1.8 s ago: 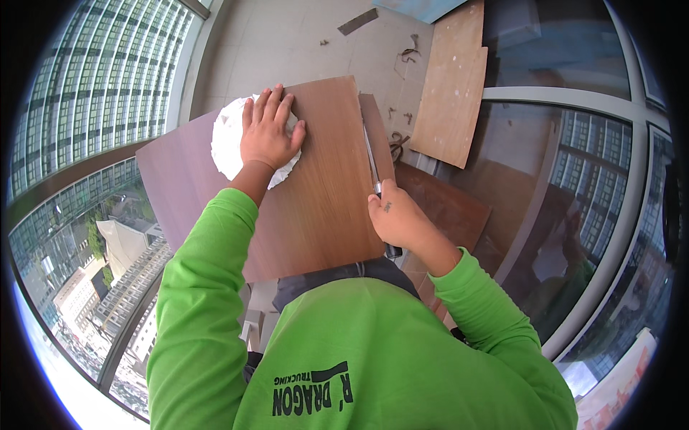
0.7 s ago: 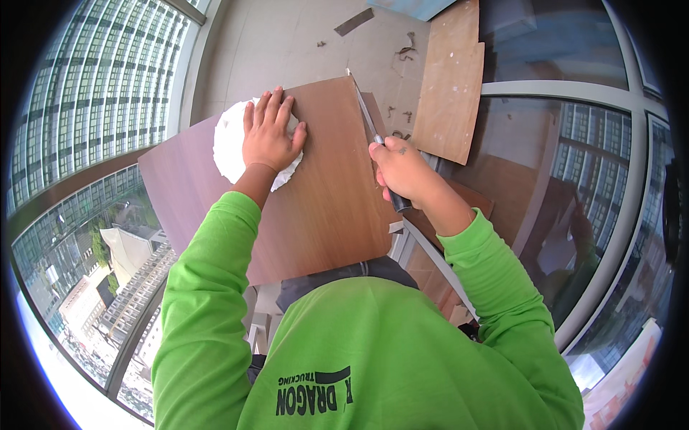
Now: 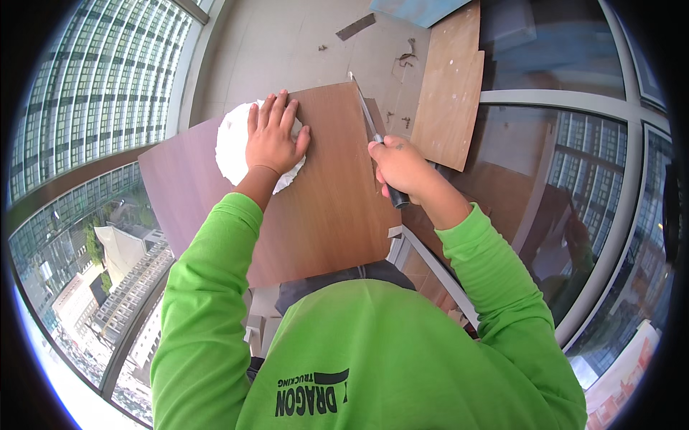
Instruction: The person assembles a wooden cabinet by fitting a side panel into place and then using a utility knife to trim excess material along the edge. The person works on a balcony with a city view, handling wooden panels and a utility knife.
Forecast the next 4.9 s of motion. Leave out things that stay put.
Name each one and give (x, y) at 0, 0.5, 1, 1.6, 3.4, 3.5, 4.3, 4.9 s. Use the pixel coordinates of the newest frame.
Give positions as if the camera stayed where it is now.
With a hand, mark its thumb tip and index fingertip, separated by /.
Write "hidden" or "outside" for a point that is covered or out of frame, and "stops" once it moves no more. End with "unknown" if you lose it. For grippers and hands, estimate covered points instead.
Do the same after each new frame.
white round cloth: (254, 146) (255, 144) (253, 145) hidden hidden hidden hidden (263, 158)
long metal blade tool with black handle: (377, 137) (376, 162) (387, 209) (381, 219) (386, 218) (386, 215) (387, 212) (390, 242)
right hand: (369, 144)/(373, 159) (371, 168)/(373, 182) (381, 220)/(384, 234) (374, 223)/(379, 237) (380, 226)/(386, 233) (379, 224)/(385, 232) (384, 219)/(386, 231) (385, 247)/(390, 257)

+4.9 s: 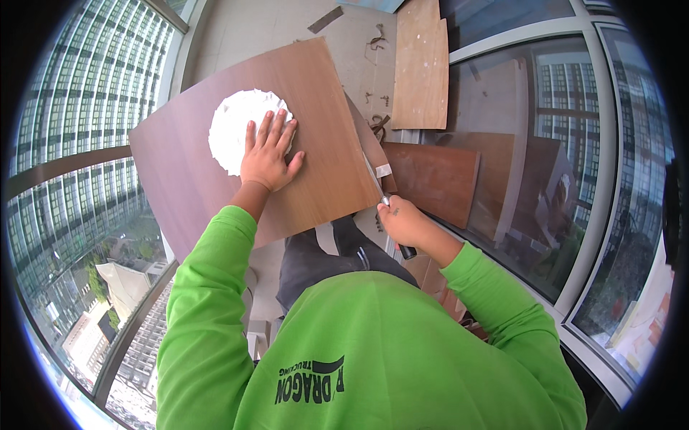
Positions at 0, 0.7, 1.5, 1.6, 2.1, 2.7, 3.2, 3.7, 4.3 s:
long metal blade tool with black handle: (383, 197) (385, 198) (388, 208) (388, 218) (381, 212) (389, 185) (374, 174) (372, 170) (405, 191)
right hand: (379, 201)/(387, 214) (381, 206)/(387, 219) (386, 217)/(391, 228) (386, 224)/(392, 236) (380, 218)/(387, 228) (374, 217)/(373, 210) (364, 208)/(366, 207) (368, 203)/(368, 205) (399, 217)/(401, 215)

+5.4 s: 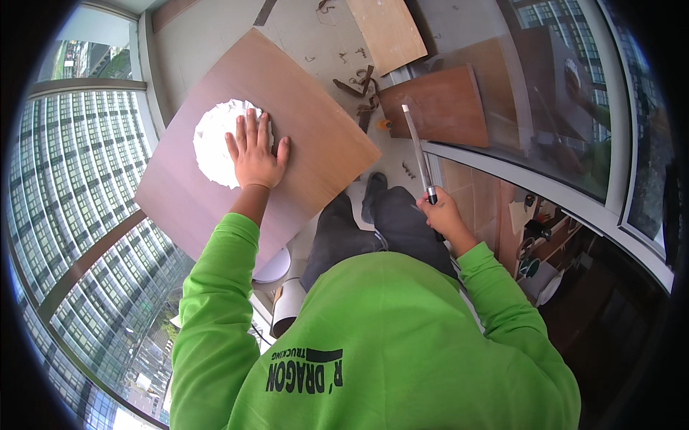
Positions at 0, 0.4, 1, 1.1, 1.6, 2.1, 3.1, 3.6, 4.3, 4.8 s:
long metal blade tool with black handle: (424, 174) (434, 184) (393, 147) (381, 133) (341, 98) (352, 116) (374, 132) (385, 149) (391, 159) (393, 163)
right hand: (418, 201)/(425, 200) (425, 212)/(432, 210) (399, 170)/(399, 146) (385, 153)/(383, 129) (342, 102)/(342, 94) (351, 122)/(353, 108) (375, 140)/(373, 132) (385, 155)/(382, 150) (392, 166)/(389, 160) (391, 166)/(388, 160)

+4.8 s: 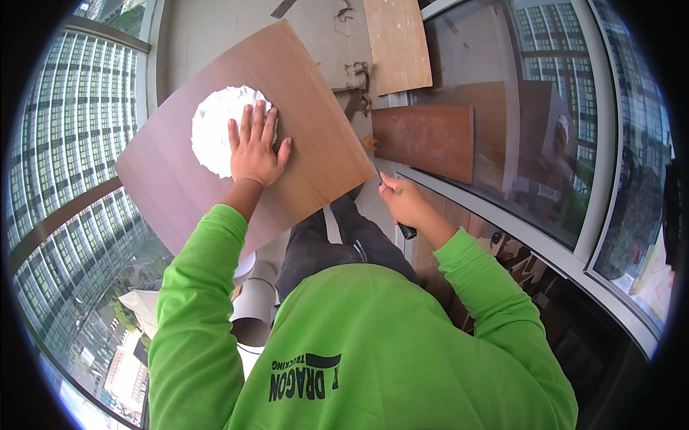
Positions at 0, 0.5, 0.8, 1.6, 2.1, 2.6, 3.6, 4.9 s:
white round cloth: hidden hidden hidden (232, 131) (230, 130) (229, 131) (237, 134) (274, 44)
long metal blade tool with black handle: (383, 184) (384, 192) (411, 173) (400, 226) (400, 225) (396, 224) (400, 217) (416, 252)
right hand: (382, 187)/(378, 180) (383, 195)/(381, 184) (406, 183)/(409, 176) (396, 238)/(400, 243) (394, 236)/(398, 241) (392, 240)/(396, 243) (398, 235)/(402, 238) (410, 268)/(414, 274)

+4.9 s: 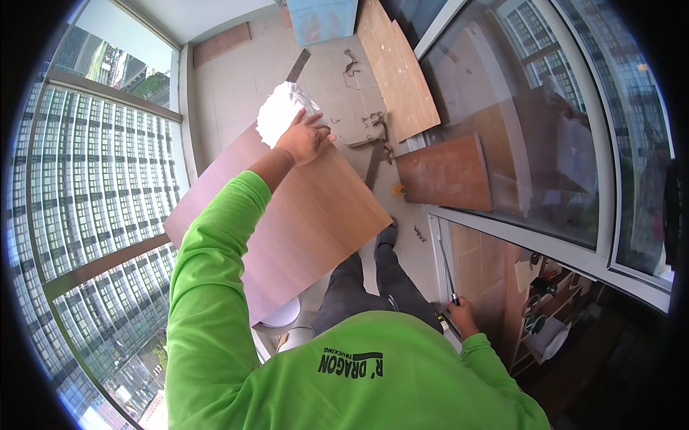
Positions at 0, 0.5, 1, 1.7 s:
white round cloth: (285, 114) (288, 105) (252, 136) (289, 224)
long metal blade tool with black handle: (451, 286) (458, 281) (457, 293) (450, 241)
left hand: (331, 138)/(326, 134) (299, 106)/(286, 92) (272, 143)/(266, 129) (295, 235)/(290, 216)
right hand: (447, 302)/(452, 307) (454, 300)/(458, 304) (451, 307)/(454, 311) (442, 270)/(446, 273)

